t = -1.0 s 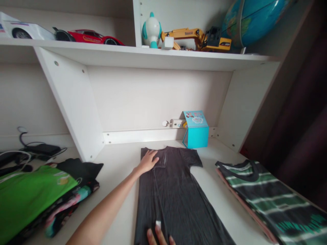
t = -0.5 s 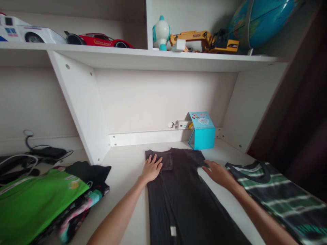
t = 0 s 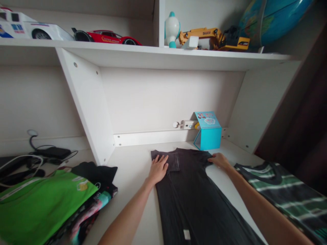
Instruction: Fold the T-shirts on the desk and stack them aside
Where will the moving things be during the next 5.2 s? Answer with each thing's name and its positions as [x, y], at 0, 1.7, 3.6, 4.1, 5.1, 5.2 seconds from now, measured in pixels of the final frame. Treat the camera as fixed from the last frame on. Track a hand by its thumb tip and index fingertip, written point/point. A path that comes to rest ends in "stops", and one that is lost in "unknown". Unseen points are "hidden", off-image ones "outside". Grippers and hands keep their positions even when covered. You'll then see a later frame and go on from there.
dark gray T-shirt with beige print: [193, 197] [185, 203] [200, 228] [185, 190] [189, 187] [192, 188]
left hand: [167, 164]/[168, 156] [170, 158]/[169, 154] [180, 232]/[186, 224] [164, 167]/[163, 167] [165, 177]/[174, 166] [180, 197]/[185, 178]
right hand: [206, 154]/[208, 152] [224, 216]/[213, 213] [243, 222]/[228, 207] [190, 164]/[190, 163] [222, 196]/[210, 186] [216, 189]/[205, 183]

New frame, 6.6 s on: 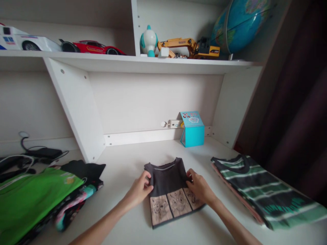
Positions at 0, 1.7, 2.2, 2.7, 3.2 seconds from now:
dark gray T-shirt with beige print: [171, 191] [249, 180] stops
black T-shirt with colorful print: [86, 189] [86, 189] [83, 193] [75, 177] [72, 197]
left hand: [151, 186]/[152, 179] [125, 183]/[130, 177] [102, 167]/[102, 167] [73, 147]/[76, 145] [128, 121]/[136, 121]
right hand: [188, 180]/[186, 177] [205, 188]/[202, 183] [182, 190]/[179, 190] [183, 190]/[179, 191] [169, 163]/[167, 156]

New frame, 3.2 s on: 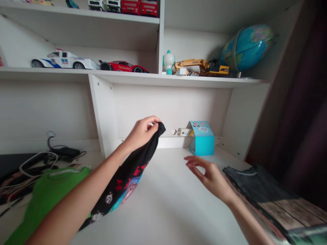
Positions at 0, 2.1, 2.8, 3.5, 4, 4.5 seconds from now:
black T-shirt with colorful print: [125, 180] [175, 190] [170, 192] [167, 189] [164, 189] [162, 186]
left hand: [158, 126]/[163, 126] [137, 228]/[141, 235] [147, 166]/[145, 164] [152, 163]/[148, 156] unknown
right hand: [190, 165]/[185, 160] [241, 210]/[233, 199] [190, 195]/[185, 188] [193, 157]/[195, 156] [175, 155]/[177, 152] [174, 159]/[176, 154]

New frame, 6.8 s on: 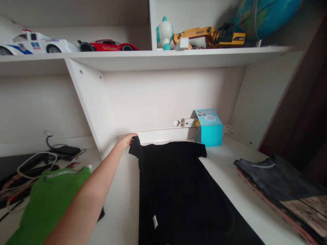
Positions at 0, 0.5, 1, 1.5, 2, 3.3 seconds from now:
black T-shirt with colorful print: [181, 194] [185, 191] [181, 185] [176, 184] [175, 184] [181, 186]
left hand: [138, 135]/[138, 136] [158, 139]/[157, 139] [155, 155]/[156, 150] stops

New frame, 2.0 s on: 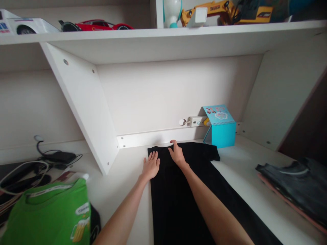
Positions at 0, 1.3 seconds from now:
right hand: [168, 149]/[170, 146] [209, 152]/[211, 152]

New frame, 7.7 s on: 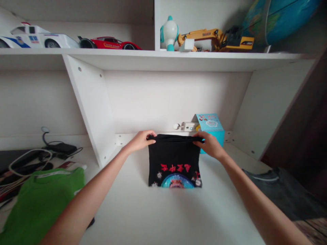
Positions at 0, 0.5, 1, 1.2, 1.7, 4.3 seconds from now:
black T-shirt with colorful print: [175, 163] [178, 191] [175, 194] [175, 192] [178, 194] [274, 200]
bright green T-shirt: [45, 201] [45, 201] [45, 201] [45, 201] [45, 201] [30, 225]
left hand: [155, 142]/[157, 139] [175, 218]/[180, 191] [157, 193]/[159, 187] [156, 191]/[159, 180] [154, 186]/[155, 180] [59, 185]/[49, 189]
right hand: [192, 141]/[192, 138] [193, 184]/[187, 179] [199, 206]/[190, 198] [199, 201]/[195, 186] [195, 187]/[198, 185] [205, 185]/[202, 180]

